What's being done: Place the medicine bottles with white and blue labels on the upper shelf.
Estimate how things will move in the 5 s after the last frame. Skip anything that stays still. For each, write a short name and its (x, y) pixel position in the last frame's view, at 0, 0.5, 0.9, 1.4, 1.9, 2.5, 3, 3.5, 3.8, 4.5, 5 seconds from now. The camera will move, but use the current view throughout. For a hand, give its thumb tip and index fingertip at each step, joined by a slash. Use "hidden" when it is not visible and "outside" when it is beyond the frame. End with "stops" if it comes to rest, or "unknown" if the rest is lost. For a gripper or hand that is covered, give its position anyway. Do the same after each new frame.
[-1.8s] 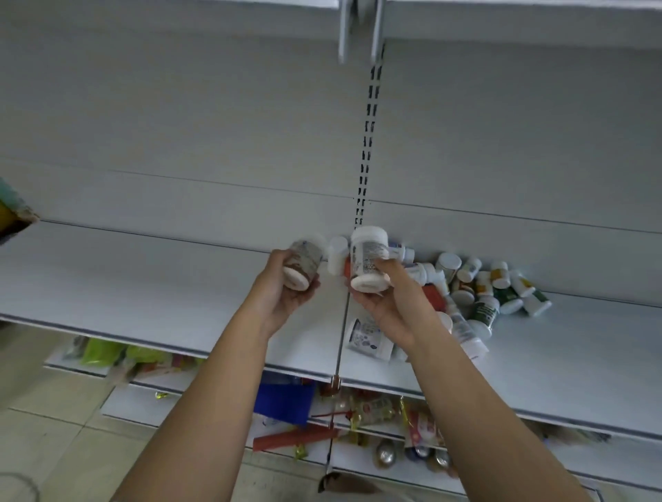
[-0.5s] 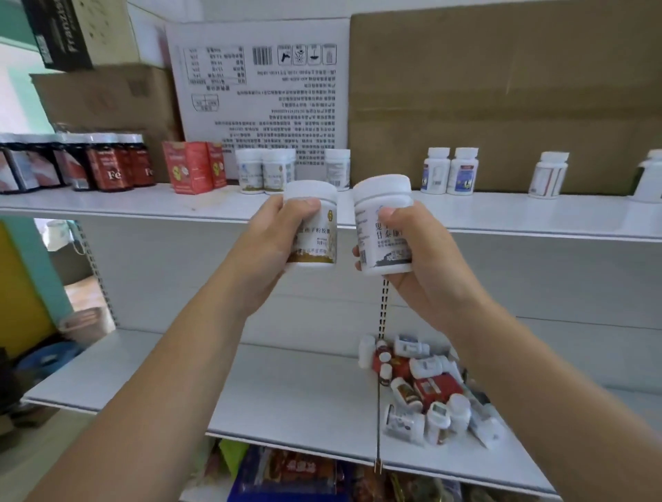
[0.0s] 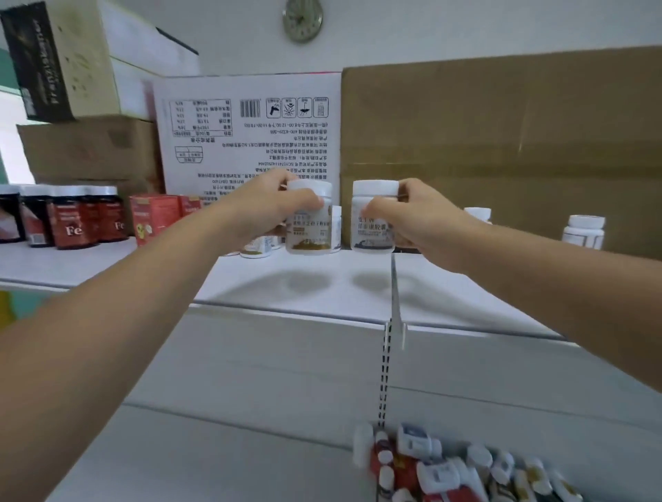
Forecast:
white jar with gold label: (309, 217) (314, 227) (309, 235) (224, 217) (205, 231) stops
white jar with grey label: (373, 216) (358, 228) stops
white bottle with blue label: (363, 445) (363, 445) (363, 445) (363, 445) (363, 445) (363, 445) (363, 445) (363, 445) (363, 445) (364, 433) (329, 445)
small bottle with maroon label: (382, 441) (382, 441) (382, 441) (382, 441) (382, 441) (382, 441) (382, 441) (382, 441) (382, 441) (381, 435) (371, 454)
left hand: (326, 203)/(315, 193) (326, 216)/(315, 206) (317, 226)/(310, 211) (231, 213)/(239, 194) (201, 226)/(206, 197) (198, 232)/(197, 222) (146, 270)/(155, 263) (204, 483)/(209, 452) (273, 492)/(272, 470) (377, 444)/(361, 417) (333, 434)/(329, 422)
right hand: (358, 207)/(374, 196) (351, 222)/(363, 208) (354, 234)/(376, 204) (276, 259)/(271, 248) (233, 270)/(230, 263) (235, 270)/(233, 262) (329, 290)/(322, 279) outside outside (375, 451)/(380, 434) (369, 455)/(366, 449)

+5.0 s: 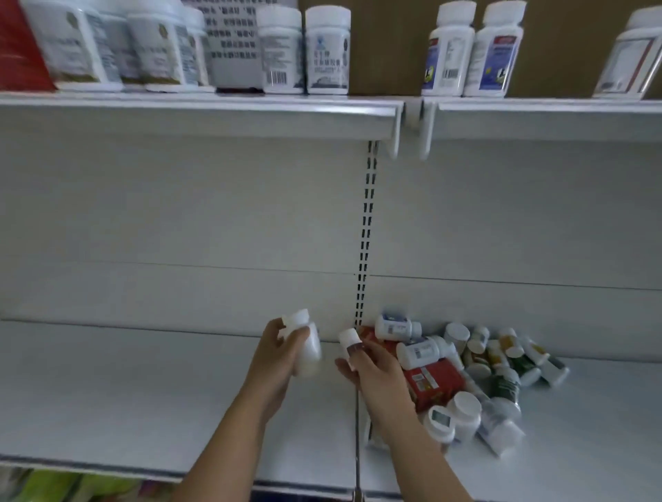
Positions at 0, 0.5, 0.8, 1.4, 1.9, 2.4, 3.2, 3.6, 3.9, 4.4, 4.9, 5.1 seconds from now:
white bottle with blue label: (303, 343) (295, 385) (255, 387) (145, 8) outside (469, 19) (455, 47) stops
small bottle with maroon label: (352, 347) (411, 398) (499, 454) (390, 62) outside (563, 28) (568, 52) outside outside outside outside outside
left hand: (307, 330)/(302, 319) (274, 353)/(318, 346) (207, 291)/(296, 306) unknown
right hand: (350, 347)/(347, 342) (417, 399)/(382, 377) (537, 458)/(431, 398) unknown

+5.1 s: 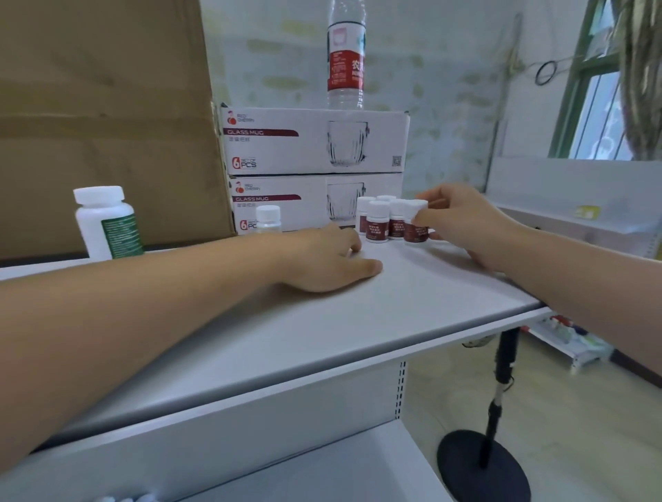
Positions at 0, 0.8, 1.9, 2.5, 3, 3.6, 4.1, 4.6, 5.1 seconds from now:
small bottle with maroon label: (416, 221) (402, 216) hidden hidden hidden hidden hidden hidden hidden
left hand: (383, 261)/(360, 254) (347, 245)/(329, 233) unknown
right hand: (413, 218)/(408, 207) (392, 223)/(392, 210) unknown

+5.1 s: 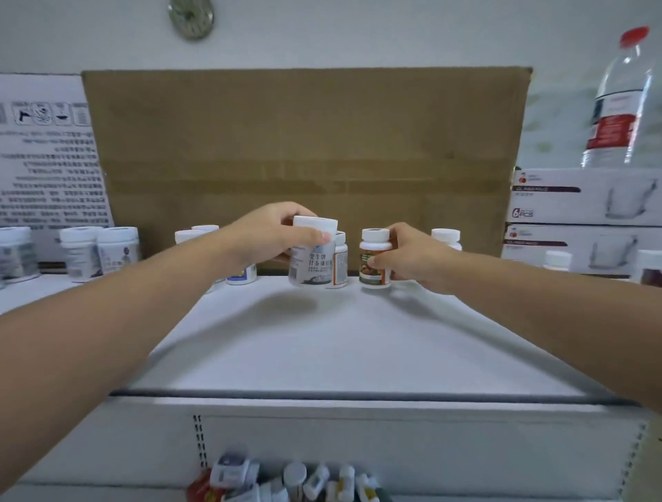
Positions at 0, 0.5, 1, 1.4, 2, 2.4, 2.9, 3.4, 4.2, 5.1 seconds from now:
white jar with grey label: (312, 252) (306, 272) (238, 258) (46, 259) (41, 265) (54, 265) stops
left hand: (330, 238)/(323, 228) (323, 258)/(313, 246) (253, 242)/(250, 236) (57, 255)/(77, 233) (38, 255)/(52, 231) (48, 268)/(54, 239) (10, 298)/(32, 283) outside outside outside
right hand: (366, 261)/(372, 240) (362, 264)/(367, 238) (314, 286)/(307, 268) (111, 321)/(124, 297) (59, 306)/(86, 298) (58, 307)/(82, 291) (60, 303)/(89, 283) (118, 368)/(142, 354) outside outside

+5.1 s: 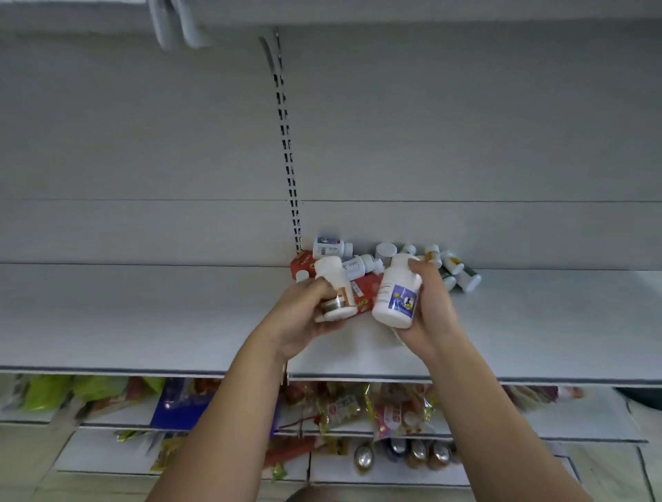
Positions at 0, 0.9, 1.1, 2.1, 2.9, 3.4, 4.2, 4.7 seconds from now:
white bottle with orange-green label: (335, 289) (475, 71) outside outside outside outside outside outside
white bottle with blue label: (398, 292) hidden hidden outside outside stops
left hand: (333, 292)/(343, 287) outside unknown
right hand: (402, 262)/(388, 261) outside unknown

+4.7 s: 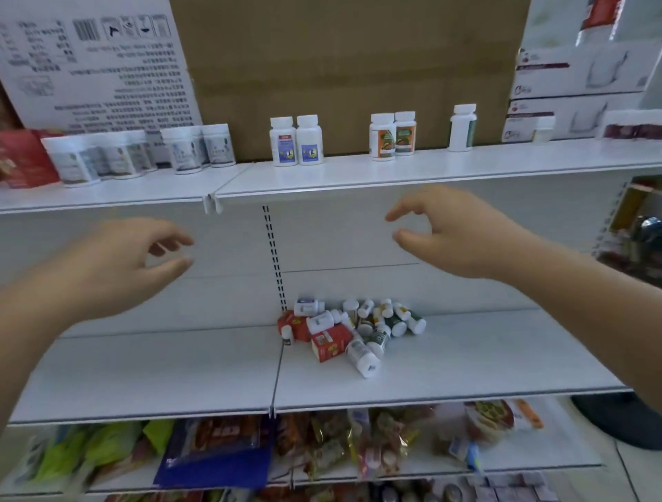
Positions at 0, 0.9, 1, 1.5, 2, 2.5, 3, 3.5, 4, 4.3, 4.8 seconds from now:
white bottle with blue label: (308, 307) (308, 307) (308, 307) (309, 305) (289, 301) (256, 290) (237, 152) (273, 131) (279, 144) stops
white bottle with blue label: (323, 322) (323, 322) (323, 322) (317, 323) (326, 300) (313, 282) (305, 122) (308, 131) (307, 142) stops
left hand: (195, 258)/(195, 247) (269, 332)/(266, 322) (283, 319)/(280, 309) (307, 317)/(301, 305) (303, 304)/(300, 306) (265, 276)/(270, 276) (249, 134)/(253, 128) (283, 124)/(279, 121) (281, 157)/(273, 146) (276, 158)/(267, 162) (214, 186)/(213, 175)
right hand: (392, 229)/(382, 216) (332, 328)/(332, 324) (325, 322)/(337, 319) (315, 318)/(333, 313) (328, 295)/(329, 293) (314, 277)/(306, 272) (306, 117)/(293, 111) (304, 137)/(310, 120) (305, 156)/(313, 131) (310, 158)/(328, 137) (344, 174)/(346, 167)

